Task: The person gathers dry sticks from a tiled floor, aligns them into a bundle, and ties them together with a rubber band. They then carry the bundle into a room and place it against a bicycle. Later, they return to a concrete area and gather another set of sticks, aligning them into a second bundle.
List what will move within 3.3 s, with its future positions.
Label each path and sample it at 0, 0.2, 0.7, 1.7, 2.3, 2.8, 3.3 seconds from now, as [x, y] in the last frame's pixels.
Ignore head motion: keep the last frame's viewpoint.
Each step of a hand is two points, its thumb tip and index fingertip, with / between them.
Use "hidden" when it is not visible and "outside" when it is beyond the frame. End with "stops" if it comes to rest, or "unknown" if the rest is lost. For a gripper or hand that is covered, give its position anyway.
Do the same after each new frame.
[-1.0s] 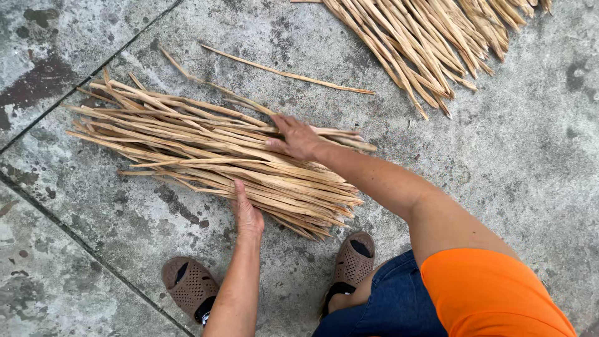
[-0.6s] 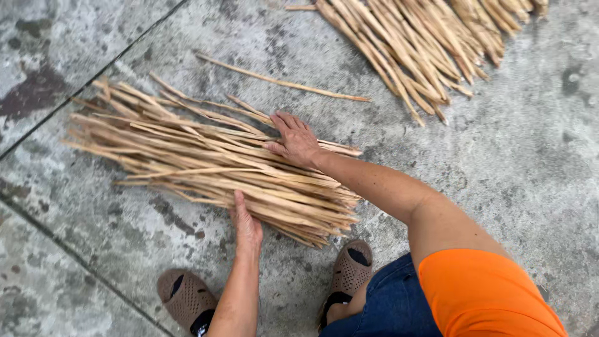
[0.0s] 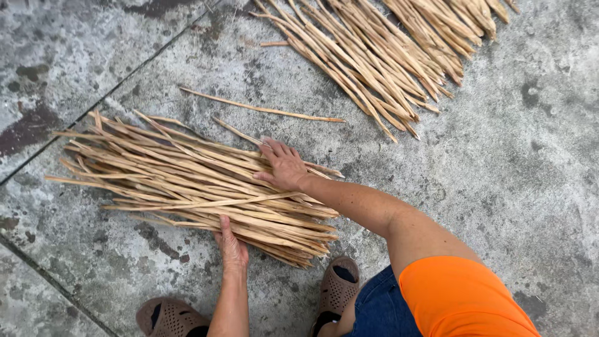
bundle of dry sticks: [206, 187] [206, 189] [214, 188] [268, 129] [252, 115] [252, 115] [259, 131]
single long dry stick: [262, 110] [262, 110] [262, 110] [262, 110] [219, 102] [222, 97] [226, 123]
left hand: [225, 219]/[215, 211] [225, 216]/[214, 210] [228, 214]/[238, 203] [226, 119]/[230, 123] [222, 115]/[220, 125] [221, 117]/[219, 120] [236, 145]/[232, 139]
right hand: [251, 181]/[258, 148] [251, 194]/[259, 164] [248, 210]/[253, 184] [299, 132]/[303, 130] [311, 140]/[313, 131] [302, 130]/[302, 131] [293, 136]/[285, 131]

